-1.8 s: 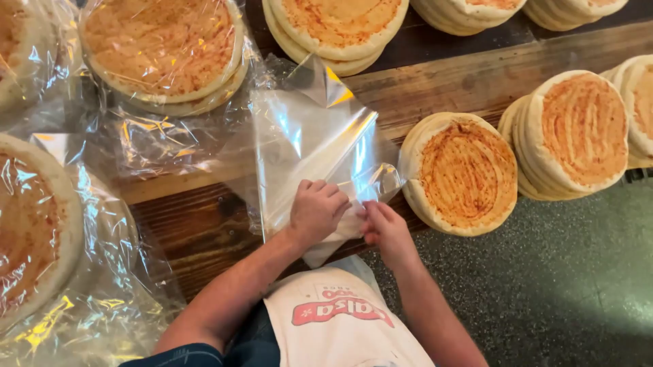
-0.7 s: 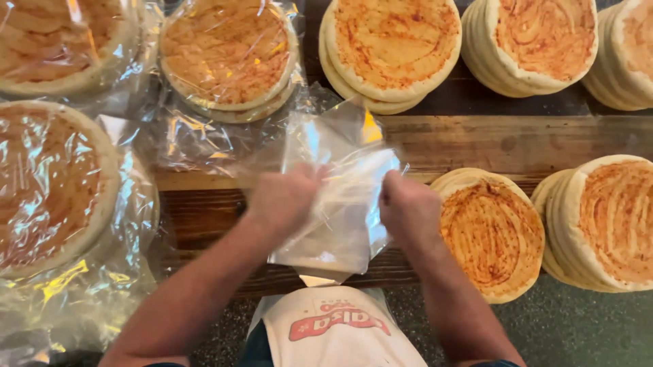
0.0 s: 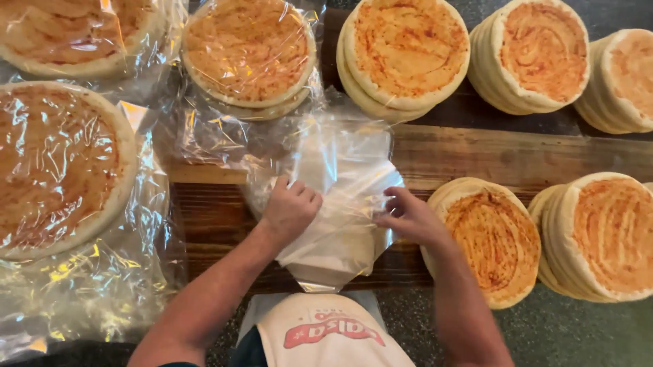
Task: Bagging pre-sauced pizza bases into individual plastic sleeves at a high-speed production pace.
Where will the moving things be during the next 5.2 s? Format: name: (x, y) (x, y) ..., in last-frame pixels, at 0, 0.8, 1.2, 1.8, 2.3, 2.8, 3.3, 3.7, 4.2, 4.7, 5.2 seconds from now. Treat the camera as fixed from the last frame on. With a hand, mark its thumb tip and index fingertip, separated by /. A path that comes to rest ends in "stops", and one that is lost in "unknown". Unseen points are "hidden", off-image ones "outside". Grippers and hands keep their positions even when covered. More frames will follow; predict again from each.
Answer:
sauced pizza base: (488, 245) (394, 248) (326, 244) (318, 215) (320, 224) (342, 208) (313, 13) (243, 33) (251, 39) (247, 50) (247, 50)
clear plastic bag: (342, 183) (347, 168) (324, 159) (314, 191) (312, 206) (357, 238) outside (246, 54) (251, 59) (244, 78) (244, 78)
clear plastic bag: hidden hidden hidden hidden hidden hidden hidden hidden hidden (343, 174) (356, 195)
left hand: (313, 195)/(312, 202) (340, 171)/(337, 167) (324, 198)/(324, 197) (252, 255)/(252, 257) (255, 245)/(253, 254) (221, 302)/(231, 318) outside (217, 123)/(208, 104) (267, 113)/(257, 71) (330, 205)/(328, 179) (355, 233)/(350, 224)
right hand: (375, 225)/(384, 195) (444, 228)/(447, 199) (371, 204)/(403, 179) (385, 245)/(390, 246) (378, 186)/(382, 188) (508, 232)/(513, 220) (553, 52)/(584, 8) (336, 141)/(331, 120) (294, 56)/(310, 42) (352, 182)/(363, 153) (402, 219)/(411, 202)

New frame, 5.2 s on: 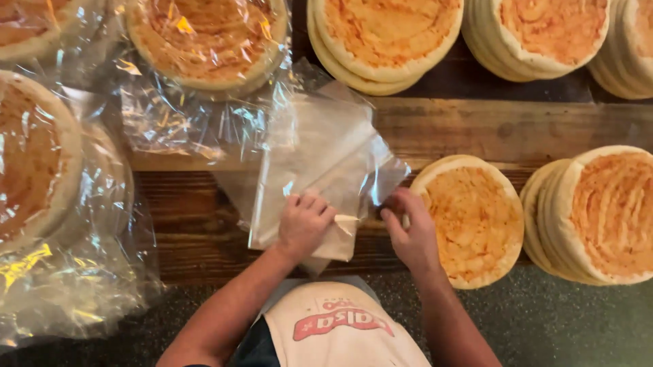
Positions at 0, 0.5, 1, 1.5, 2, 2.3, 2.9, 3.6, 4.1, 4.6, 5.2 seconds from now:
sauced pizza base: (467, 223) (467, 223) (467, 223) (467, 223) (467, 223) (467, 223) (467, 223) (467, 223) (459, 233) (374, 236) (317, 221)
clear plastic bag: (332, 183) (348, 183) (352, 191) (357, 190) (355, 189) (360, 182) (333, 190) (343, 152) (341, 155) (342, 143) (326, 157)
left hand: (334, 223)/(327, 214) (332, 210)/(327, 210) (330, 205)/(327, 206) (343, 214)/(342, 207) (351, 227)/(349, 211) (350, 212)/(349, 208) (341, 169)/(346, 158) (279, 184)/(292, 173) (315, 169)/(305, 155) (321, 165)/(333, 157) (247, 197)/(242, 188)
right hand: (379, 210)/(389, 192) (363, 212)/(354, 213) (372, 224)/(383, 226) (354, 205)/(357, 220) (360, 216)/(361, 222) (362, 200)/(368, 216) (383, 167)/(394, 165) (397, 188)/(400, 175) (467, 194)/(482, 166) (430, 216)/(434, 201) (384, 198)/(390, 198)

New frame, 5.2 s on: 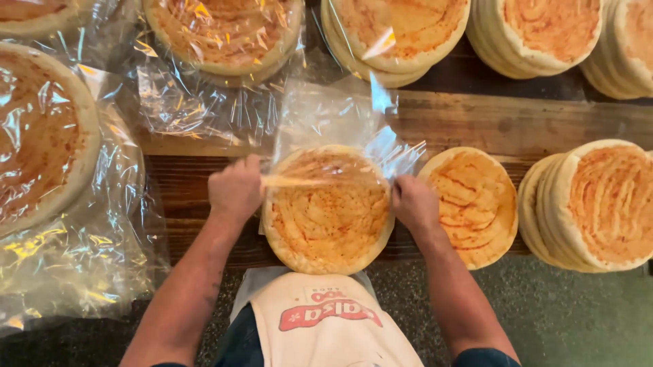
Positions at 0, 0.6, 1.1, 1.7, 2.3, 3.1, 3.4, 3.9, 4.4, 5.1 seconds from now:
sauced pizza base: (328, 210) (353, 181) outside outside stops
clear plastic bag: (337, 148) (372, 206) outside (230, 32) stops
clear plastic bag: hidden hidden hidden (362, 172) (359, 169) (353, 164) (351, 168) (391, 154) (363, 159) (365, 181)
left hand: (260, 184)/(256, 174) (240, 221)/(242, 224) unknown
right hand: (393, 187)/(400, 188) (555, 225)/(543, 208) outside (414, 177)/(439, 161) (461, 187)/(451, 178) (414, 175)/(377, 164) (423, 165)/(374, 152) (425, 179)/(428, 178) (415, 190)/(420, 201) (406, 175)/(412, 176)

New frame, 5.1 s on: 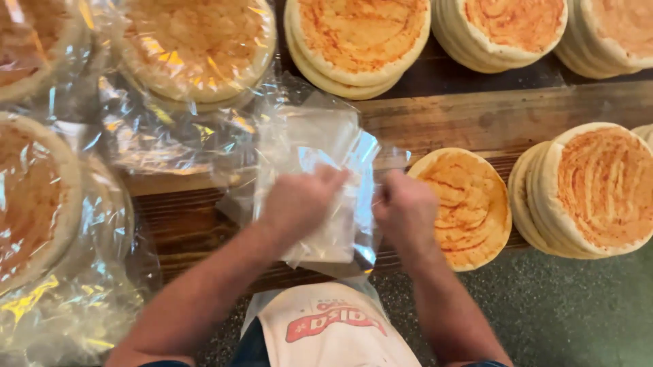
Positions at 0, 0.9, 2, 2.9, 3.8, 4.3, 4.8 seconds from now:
sauced pizza base: (457, 209) (463, 225) (353, 214) outside (176, 34) stops
clear plastic bag: (342, 199) (327, 165) (336, 185) outside (180, 70) stops
clear plastic bag: hidden hidden hidden hidden (338, 175) (411, 155) (418, 162)
left hand: (332, 186)/(339, 170) (332, 185)/(330, 185) (294, 250)/(291, 255) unknown
right hand: (383, 187)/(389, 188) (479, 192)/(485, 177) (419, 223)/(417, 215) outside (369, 175)/(381, 140) (465, 180)/(481, 161) (433, 196)/(430, 201)

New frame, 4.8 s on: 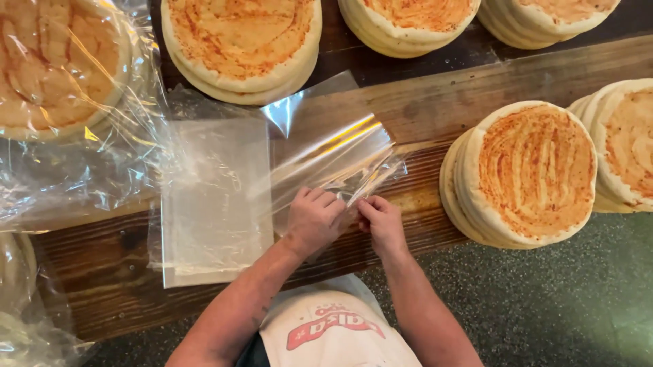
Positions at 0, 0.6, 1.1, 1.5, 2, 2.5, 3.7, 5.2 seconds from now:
sauced pizza base: (242, 26) (242, 26) (242, 26) (242, 26) (242, 26) (238, 11) (287, 243) outside
clear plastic bag: (332, 168) (335, 173) (335, 174) (308, 163) (258, 155) (249, 168) (271, 162) outside
left hand: (347, 207)/(338, 212) (354, 220)/(341, 205) (291, 128)/(293, 130) (247, 145)/(240, 122) (157, 226)/(165, 208) (256, 222)/(258, 200) (261, 204)/(264, 193) outside
right hand: (359, 200)/(358, 205) (362, 195)/(363, 205) (366, 206)/(368, 217) (363, 150)/(373, 153) (326, 197)/(333, 196) (290, 22)/outside (327, 222)/(355, 187) outside

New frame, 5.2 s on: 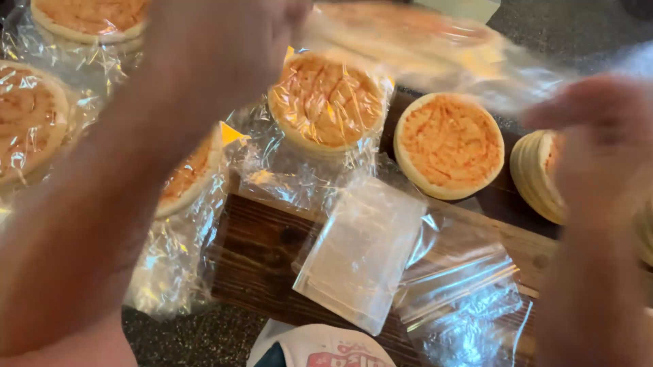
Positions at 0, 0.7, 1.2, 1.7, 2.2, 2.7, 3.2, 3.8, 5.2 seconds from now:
sauced pizza base: (408, 36) (318, 85) stops
clear plastic bag: (428, 56) (305, 111) stops
clear plastic bag: (464, 291) (473, 274) (475, 271) (487, 285) (482, 283) (492, 291) (513, 293) (477, 288) (419, 244)
left hand: (272, 72)/(275, 74) (406, 263)/(407, 257) (460, 317)/(458, 315) (457, 319)/(458, 312) (459, 304)/(460, 305) (455, 314)/(456, 312) (503, 350)/(496, 331) (453, 308)/(457, 316) (370, 269)/(366, 270)
right hand: (588, 124)/(572, 90) (446, 283)/(482, 276) outside (506, 357)/(507, 356) (502, 348)/(491, 341) (510, 349)/(504, 352) (487, 328)/(492, 331) (476, 336)/(472, 356) (466, 264)/(467, 252)

